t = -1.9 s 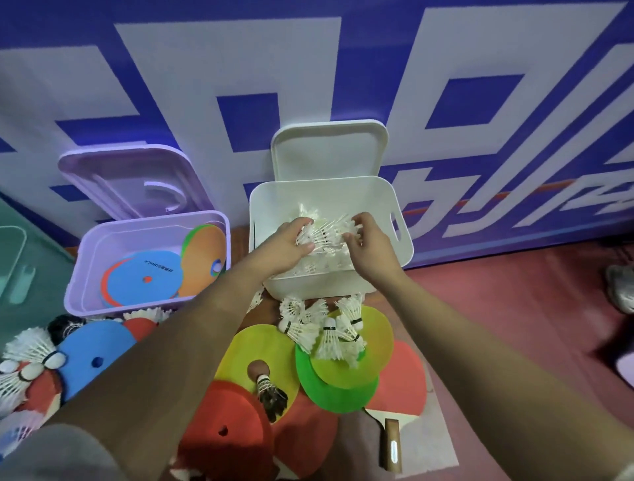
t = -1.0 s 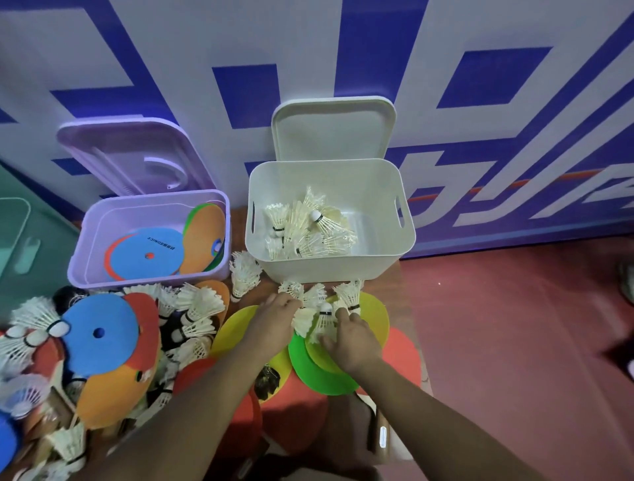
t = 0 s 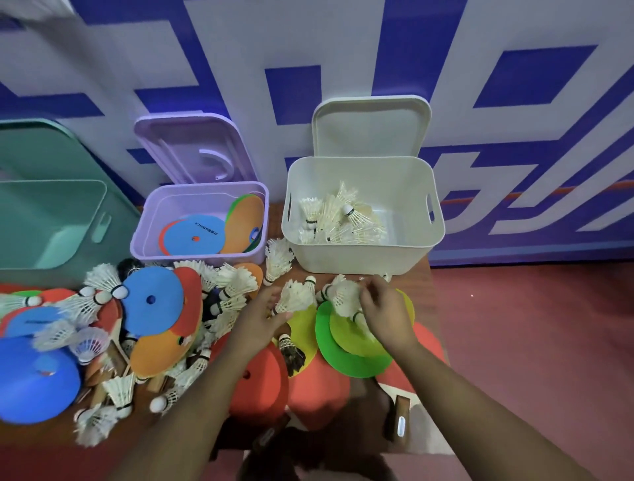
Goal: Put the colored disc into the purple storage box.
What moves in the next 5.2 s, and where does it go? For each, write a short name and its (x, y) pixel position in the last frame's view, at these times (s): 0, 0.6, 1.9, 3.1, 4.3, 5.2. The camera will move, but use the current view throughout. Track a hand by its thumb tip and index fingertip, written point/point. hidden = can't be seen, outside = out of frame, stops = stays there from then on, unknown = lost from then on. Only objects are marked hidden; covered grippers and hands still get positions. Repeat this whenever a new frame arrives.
bunch of white shuttlecocks: (294, 297) (318, 294) (297, 286) (308, 213) stops
white shuttlecock: hidden (360, 303) (343, 287) (384, 208) stops
stack of white shuttlecocks: hidden hidden hidden hidden (299, 275) (320, 280)
left hand: (290, 314)/(285, 292) (316, 325)/(312, 300) (294, 311)/(291, 287) (310, 270)/(315, 267) (305, 285)/(305, 262) (319, 306)/(321, 278)
right hand: (363, 289)/(362, 295) (367, 282)/(366, 293) (348, 293)/(347, 280) (359, 277)/(357, 274) (345, 305)/(355, 284) (332, 282)/(331, 285)

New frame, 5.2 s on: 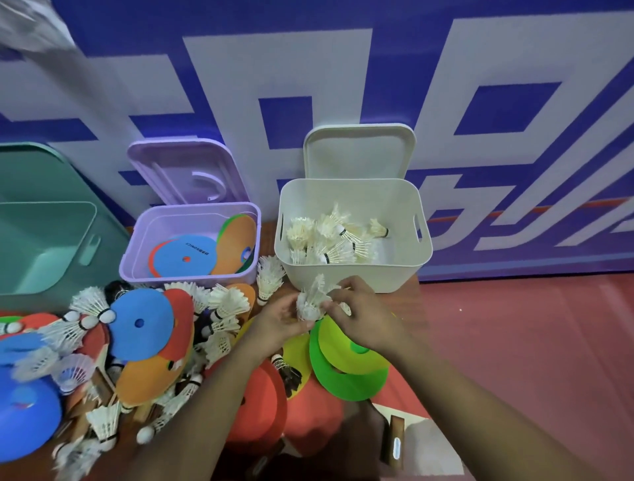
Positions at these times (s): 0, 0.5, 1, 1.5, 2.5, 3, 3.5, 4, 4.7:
stack of white shuttlecocks: (313, 300) (292, 305) (274, 311) (275, 296) (253, 291) (279, 262) (338, 233) (339, 243) (349, 242)
white shuttlecock: hidden (343, 310) (314, 283) (281, 286) hidden hidden hidden hidden hidden
white shuttlecock: (303, 291) (303, 291) (303, 291) (285, 289) (261, 286) (269, 247) hidden hidden hidden
red disc cone: (279, 412) (279, 412) (279, 412) (279, 412) (279, 412) (279, 412) (279, 412) (279, 412) (262, 435)
left hand: (313, 326)/(314, 298) (295, 327)/(290, 296) (276, 331)/(271, 304) (265, 328)/(261, 300) (240, 324)/(237, 297) (264, 312)/(259, 279) (320, 254)/(320, 224) (311, 244)/(308, 221) (215, 394)/(216, 376)
right hand: (326, 303)/(324, 305) (346, 321)/(346, 296) (328, 278)/(332, 281) (297, 295)/(294, 292) (292, 294)/(291, 296) (309, 253)/(305, 256) (365, 231)/(369, 243) (367, 245)/(374, 230) (256, 386)/(264, 362)

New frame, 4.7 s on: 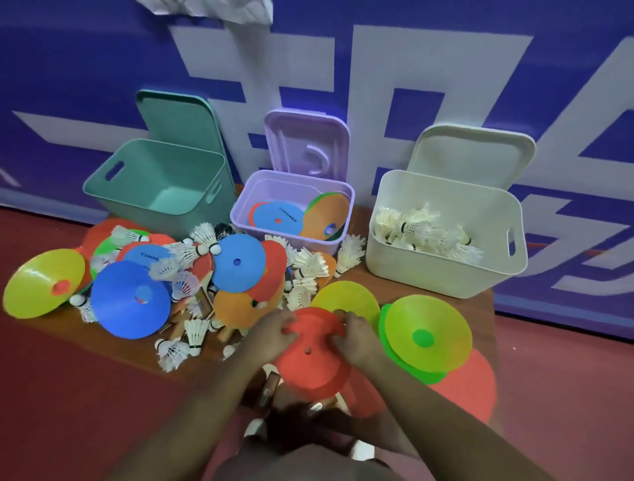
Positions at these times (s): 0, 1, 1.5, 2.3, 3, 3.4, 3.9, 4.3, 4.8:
flat red disc: (308, 349) (345, 314) (356, 285) (315, 317) (273, 271) (225, 256) (190, 223) (198, 225) (198, 227)
red disc cone: (327, 382) (357, 338) (388, 311) (425, 331) stops
flat red disc: (273, 268) (273, 268) (273, 268) (273, 268) (249, 255) (227, 244) (148, 199) stops
left hand: (298, 333)/(298, 320) (313, 303)/(316, 293) (326, 282)/(325, 274) (301, 302)/(308, 289) (234, 258)/(237, 272) (194, 236)/(196, 234) (158, 207)/(157, 207) (166, 206)/(168, 207) (169, 207)/(170, 208)
right hand: (333, 337)/(340, 321) (367, 337)/(372, 329) (419, 312)/(417, 320) (357, 322)/(364, 314) (294, 268)/(296, 265) (265, 246)/(262, 264) (241, 263)/(259, 254) (243, 263)/(260, 254) (247, 245)/(248, 240)

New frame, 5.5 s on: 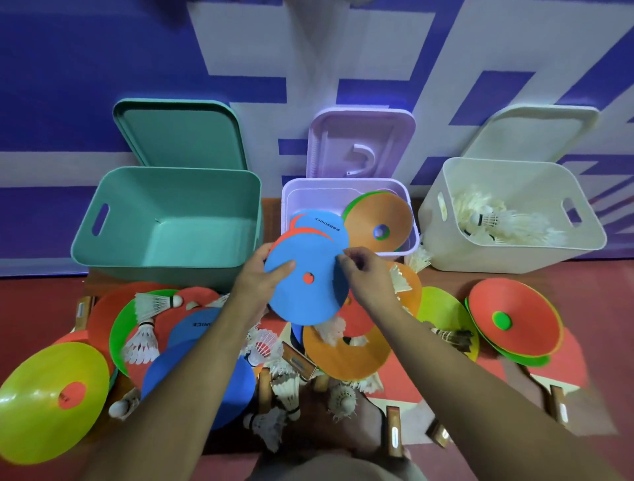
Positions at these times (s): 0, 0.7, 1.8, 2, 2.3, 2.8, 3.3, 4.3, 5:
flat red disc: (297, 234) (282, 230) hidden hidden hidden hidden hidden hidden hidden
red disc cone: (512, 316) (512, 316) (513, 317) (510, 316) (505, 313) (538, 287) (423, 214) (384, 218) (384, 218)
yellow disc cone: (559, 325) (559, 325) (569, 314) (564, 313) (556, 310) (593, 278) (463, 178) hidden hidden
green disc cone: (520, 358) (520, 358) (506, 352) (502, 351) (490, 346) (528, 338) (409, 265) (353, 208) (353, 208)
flat blue disc: (308, 278) (294, 272) (485, 327) (487, 327) (485, 325) (459, 316) (334, 258) (349, 233) hidden
flat red disc: (357, 317) (378, 257) (541, 297) (536, 297) (529, 296) (501, 282) (343, 224) (327, 232) (323, 233)
left hand: (297, 258)/(289, 247) (281, 251)/(275, 246) (475, 291)/(478, 269) (479, 293)/(475, 270) (477, 290)/(474, 273) (456, 275)/(450, 264) (322, 223)/(314, 216) (309, 231)/(307, 223) (321, 332)/(345, 306)
right hand: (343, 257)/(342, 262) (394, 241)/(395, 238) (555, 333)/(573, 340) (547, 338)/(554, 345) (537, 336)/(543, 343) (600, 301)/(592, 299) (477, 212)/(469, 219) (409, 214)/(416, 210) (396, 332)/(397, 324)

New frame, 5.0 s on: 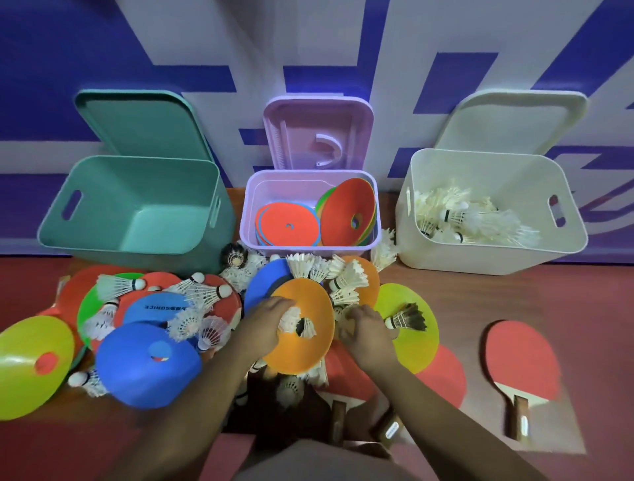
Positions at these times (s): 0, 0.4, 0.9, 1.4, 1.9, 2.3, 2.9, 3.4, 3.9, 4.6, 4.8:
black shuttlecock: (406, 318) (406, 318) (405, 317) (404, 315) (392, 322) (382, 239) (309, 253) (295, 253) (300, 248) (439, 206) (477, 202)
stack of white shuttlecocks: (289, 319) (290, 310) (353, 282) (371, 285) (353, 287) (328, 274) (297, 275) (282, 273) (288, 267) (410, 211) (455, 200)
white shuttlecock: (347, 319) (354, 305) (368, 277) hidden hidden hidden hidden hidden hidden hidden hidden
white shuttlecock: hidden hidden hidden hidden hidden (364, 282) (347, 280) (351, 257) (322, 235) (483, 205) (530, 202)
left hand: (265, 323)/(294, 299) (296, 322)/(290, 291) (359, 304)/(352, 270) (377, 310)/(376, 282) (363, 317)/(359, 292) (339, 300)/(330, 273) (301, 296)/(293, 269) (286, 290)/(277, 263) (290, 285)/(282, 252) (423, 229)/(417, 195) (477, 217)/(468, 193)
right hand: (342, 328)/(346, 320) (364, 343)/(360, 339) (389, 286)/(383, 290) (417, 326)/(426, 320) (405, 324)/(408, 322) (414, 248)/(414, 250) (357, 270)/(359, 265) (364, 262)/(367, 271) (336, 241)/(343, 249) (485, 208)/(492, 195) (533, 210)/(532, 191)

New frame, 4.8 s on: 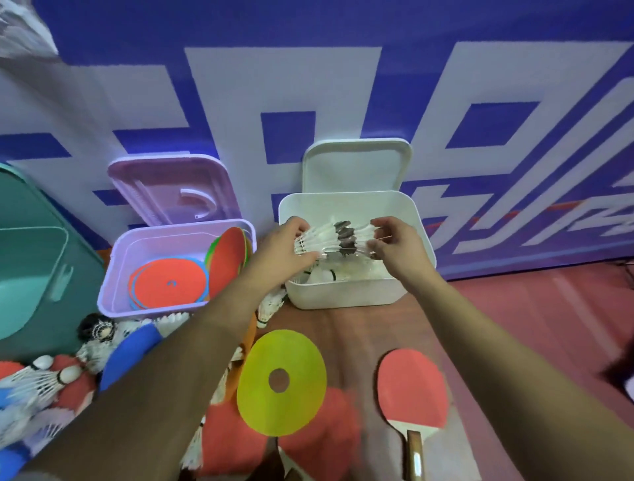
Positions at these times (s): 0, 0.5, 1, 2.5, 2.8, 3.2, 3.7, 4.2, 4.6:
black shuttlecock: (344, 238) (343, 221) (358, 226) stops
stack of white shuttlecocks: (317, 240) (317, 234) (333, 247) stops
bunch of white shuttlecocks: hidden hidden (175, 327) (193, 323) (197, 336) (207, 328) (140, 313) (131, 321) (153, 322)
white shuttlecock: hidden hidden (217, 323) (225, 289) (215, 323) (220, 316) hidden hidden hidden
white shuttlecock: hidden hidden hidden hidden hidden hidden (202, 330) (202, 331) (189, 281)
left hand: (319, 257)/(310, 235) (296, 241)/(295, 226) (188, 350)/(189, 339) (182, 325)/(190, 309) (187, 325)/(190, 309) (204, 352)/(197, 318) (139, 342)/(132, 312) (127, 347)/(117, 318) (149, 348)/(139, 320)
right hand: (371, 244)/(370, 226) (358, 235)/(360, 214) (249, 339)/(250, 334) (249, 286)/(241, 275) (211, 324)/(213, 311) (199, 333)/(213, 320) (209, 333)/(215, 324) (218, 336)/(217, 333) (206, 278)/(210, 279)

